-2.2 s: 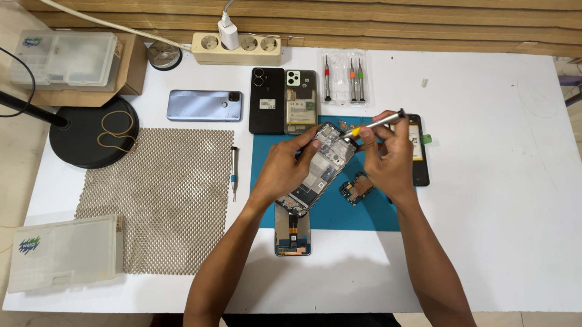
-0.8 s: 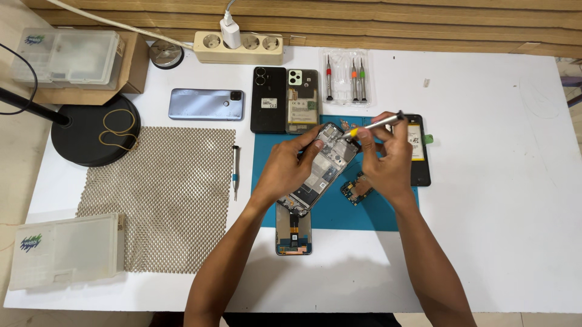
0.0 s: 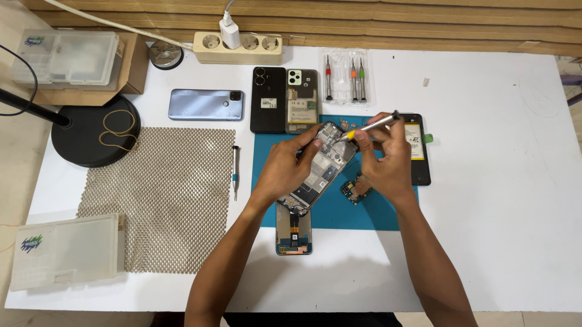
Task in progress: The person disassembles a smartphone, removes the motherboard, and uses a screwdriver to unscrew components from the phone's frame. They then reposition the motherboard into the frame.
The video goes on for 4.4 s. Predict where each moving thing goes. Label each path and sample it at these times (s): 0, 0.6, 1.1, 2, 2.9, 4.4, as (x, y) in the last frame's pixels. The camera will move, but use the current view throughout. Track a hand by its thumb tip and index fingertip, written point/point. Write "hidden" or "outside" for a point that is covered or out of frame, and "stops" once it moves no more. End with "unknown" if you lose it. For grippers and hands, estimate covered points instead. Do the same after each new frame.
gray smartphone midframe: (318, 169) (318, 169) (317, 169) (316, 168) (329, 156) (330, 156)
silver screwdriver with yellow collar: (366, 128) (367, 128) (363, 131) (362, 132) (381, 122) (380, 122)
right hand: (356, 133)/(369, 124) (357, 132)/(371, 123) (354, 135)/(367, 125) (353, 137)/(365, 128) (373, 123)/(385, 117) (374, 121)/(383, 117)

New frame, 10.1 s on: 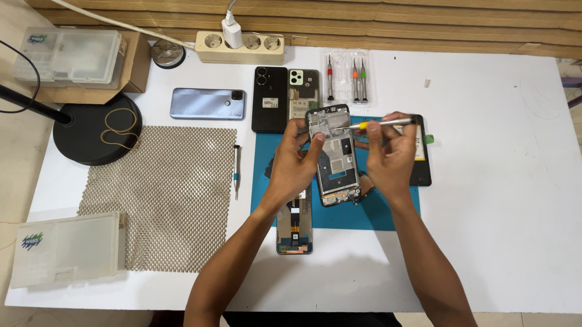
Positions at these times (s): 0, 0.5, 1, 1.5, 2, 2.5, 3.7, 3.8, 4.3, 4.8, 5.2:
gray smartphone midframe: (333, 155) (333, 154) (332, 156) (330, 155) (331, 155) (334, 157) (335, 160) (335, 160) (328, 158) (308, 147) (307, 145)
silver screwdriver with yellow collar: (378, 124) (381, 122) (387, 124) (383, 126) (381, 125) (385, 122) (373, 126) (373, 128) (395, 121) (389, 134) (378, 155)
left hand: (322, 136)/(315, 127) (321, 137)/(316, 128) (321, 136)/(314, 128) (318, 136)/(313, 129) (320, 137)/(314, 128) (322, 137)/(316, 128) (325, 138)/(320, 128) (324, 139)/(320, 128) (328, 141)/(320, 125) (313, 140)/(310, 111) (315, 154)/(329, 129)
right hand: (370, 124)/(383, 118) (373, 124)/(384, 118) (379, 124)/(389, 120) (377, 126)/(386, 120) (373, 126)/(383, 120) (376, 121)/(386, 117) (364, 130)/(378, 124) (362, 130)/(377, 124) (386, 121)/(394, 116) (386, 127)/(387, 139) (368, 144)/(380, 154)

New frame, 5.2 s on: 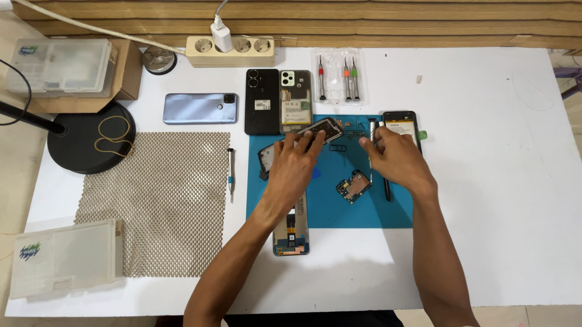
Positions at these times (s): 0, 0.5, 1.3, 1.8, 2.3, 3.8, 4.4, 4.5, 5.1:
gray smartphone midframe: (300, 145) (302, 144) (306, 142) (274, 126) (274, 128) (293, 152) (298, 158) (299, 159) (293, 156)
silver screwdriver with yellow collar: (371, 153) (369, 162) hidden hidden (352, 168) stops
black cleaning brush: (387, 183) (387, 183) (387, 183) (387, 183) (384, 163) (344, 145) (349, 146) (345, 148) (356, 150)
left hand: (308, 154)/(322, 129) (311, 160)/(325, 133) (304, 137)/(302, 117) (266, 122)/(264, 101) (265, 117)/(267, 99) (285, 124)/(311, 137) (292, 132)/(313, 139) (294, 131)/(316, 141) (286, 129)/(312, 138)
right hand: (362, 142)/(374, 152) (360, 157)/(373, 155) (347, 158)/(362, 142) (339, 150)/(344, 156) (384, 144)/(385, 144) (342, 150)/(338, 140) (344, 149)/(342, 140) (342, 153)/(339, 141) (349, 155)/(347, 144)

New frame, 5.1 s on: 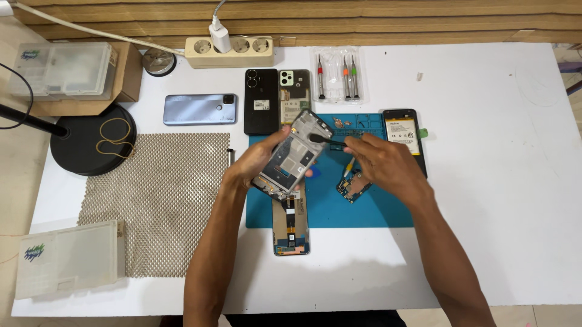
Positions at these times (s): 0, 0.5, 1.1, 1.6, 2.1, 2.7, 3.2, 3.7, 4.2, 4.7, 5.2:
gray smartphone midframe: (293, 155) (295, 154) (294, 156) (294, 156) (294, 157) (298, 160) (301, 160) (307, 152) (308, 151) (299, 143) (294, 143)
black cleaning brush: (349, 145) (358, 136) (339, 149) (345, 147) (352, 148) (354, 140) (345, 145) (347, 143) (346, 145) (392, 126) (387, 161)
left hand: (285, 129)/(312, 137) (286, 128)/(312, 137) (287, 129)/(310, 139) (288, 129)/(310, 142) (285, 130)/(310, 139) (282, 122)/(311, 127) (286, 122)/(314, 129) (282, 118)/(319, 131) (290, 129)/(323, 132) (288, 124)/(312, 127) (297, 163)/(306, 129)
right hand: (348, 153)/(347, 142) (358, 144)/(357, 132) (340, 159)/(339, 147) (346, 157)/(346, 147) (352, 157)/(351, 144) (355, 148)/(357, 138) (347, 166)/(348, 143) (347, 150)/(349, 139) (343, 151)/(345, 142) (389, 128)/(390, 129) (376, 152)/(387, 143)

